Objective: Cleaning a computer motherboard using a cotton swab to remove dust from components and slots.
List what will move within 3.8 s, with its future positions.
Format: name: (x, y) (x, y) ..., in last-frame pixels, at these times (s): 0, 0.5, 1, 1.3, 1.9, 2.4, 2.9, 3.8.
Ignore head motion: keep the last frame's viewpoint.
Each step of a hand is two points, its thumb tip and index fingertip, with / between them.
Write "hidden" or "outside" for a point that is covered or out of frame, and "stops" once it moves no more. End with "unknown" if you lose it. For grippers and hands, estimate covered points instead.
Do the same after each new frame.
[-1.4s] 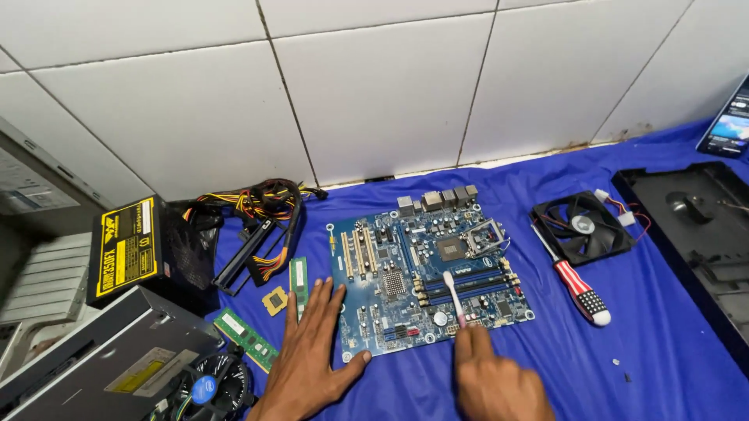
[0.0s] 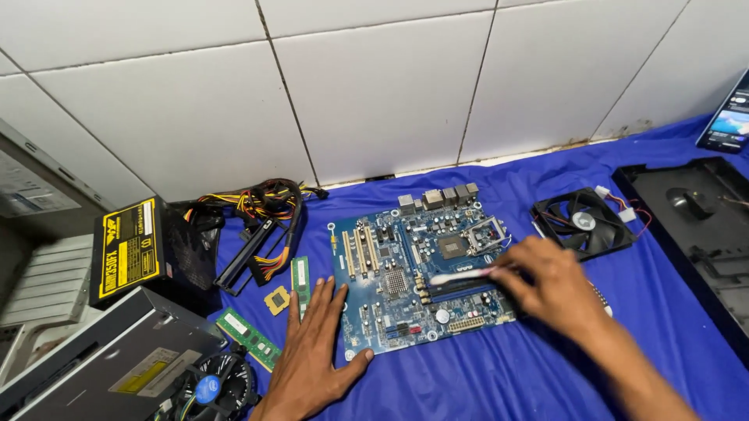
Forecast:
pink and white toothbrush-like swab: (474, 274) (494, 273) (494, 263) (502, 268) (484, 284) (492, 279) (475, 275) (439, 299)
right hand: (491, 278)/(499, 269) (513, 272)/(516, 271) (509, 264)/(517, 262) (519, 269)/(528, 268) (494, 285)/(504, 282) (506, 278)/(520, 276) (492, 278)/(498, 271) (450, 330)/(460, 329)

